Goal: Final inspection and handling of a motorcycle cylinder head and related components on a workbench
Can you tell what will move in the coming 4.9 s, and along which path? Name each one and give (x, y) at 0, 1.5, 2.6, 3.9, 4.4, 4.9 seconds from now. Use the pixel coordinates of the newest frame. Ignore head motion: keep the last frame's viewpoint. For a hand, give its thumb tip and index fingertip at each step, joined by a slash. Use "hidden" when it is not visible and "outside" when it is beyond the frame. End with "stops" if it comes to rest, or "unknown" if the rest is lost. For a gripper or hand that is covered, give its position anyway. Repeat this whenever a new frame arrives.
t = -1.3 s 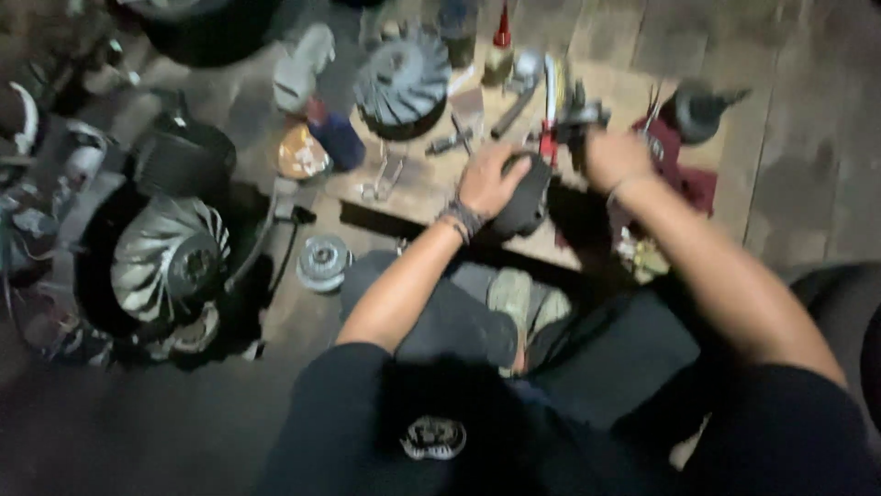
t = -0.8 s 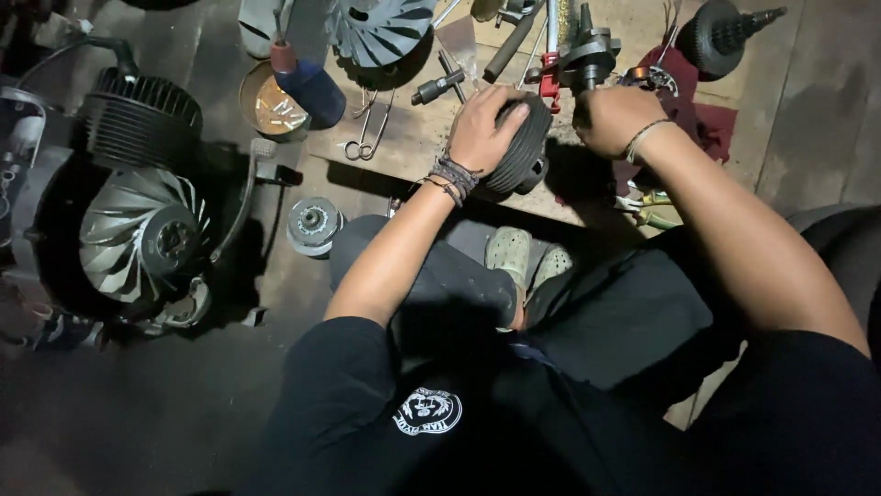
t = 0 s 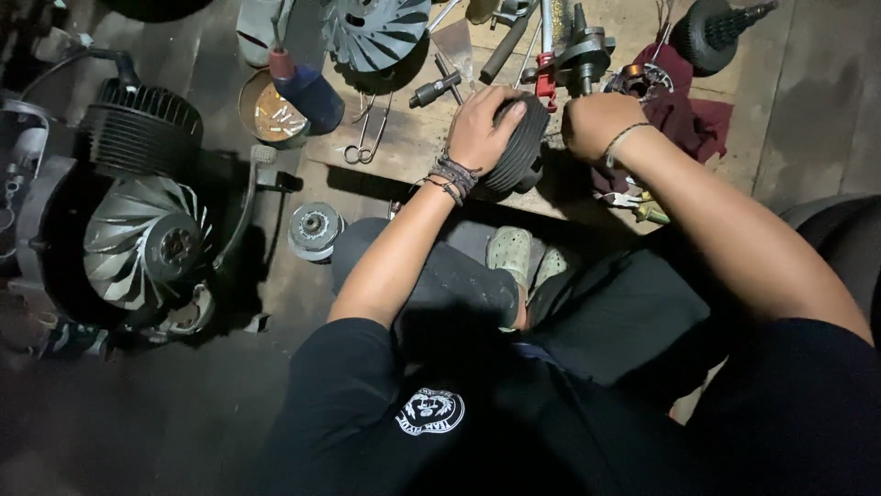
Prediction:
right hand: (574, 134)/(589, 130) (564, 137)/(572, 120) (586, 112)/(601, 96) (549, 132)/(561, 114) (553, 114)/(564, 96) (562, 131)/(567, 109)

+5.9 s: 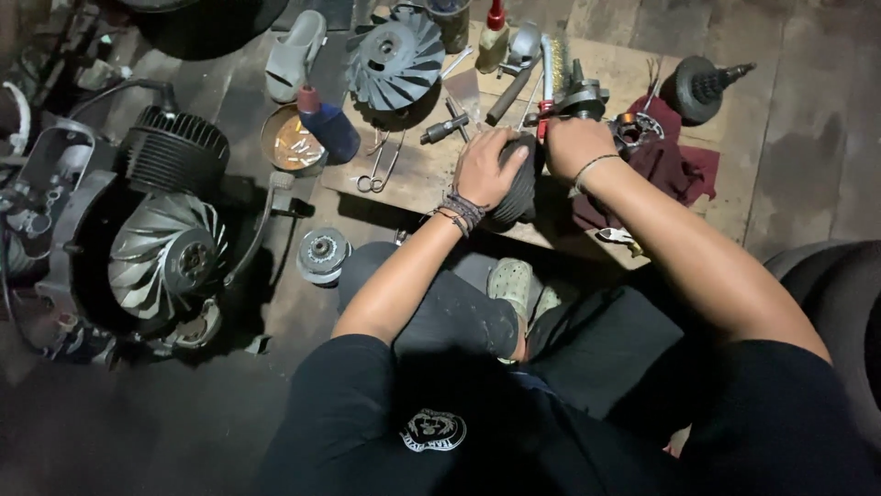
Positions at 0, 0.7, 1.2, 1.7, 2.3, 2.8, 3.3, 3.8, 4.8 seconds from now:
right hand: (557, 143)/(561, 138) (589, 145)/(601, 123) (585, 142)/(587, 124) (581, 144)/(583, 124) (564, 152)/(571, 138) (606, 124)/(619, 131) (586, 134)/(602, 126) (570, 153)/(573, 131) (574, 160)/(581, 146)

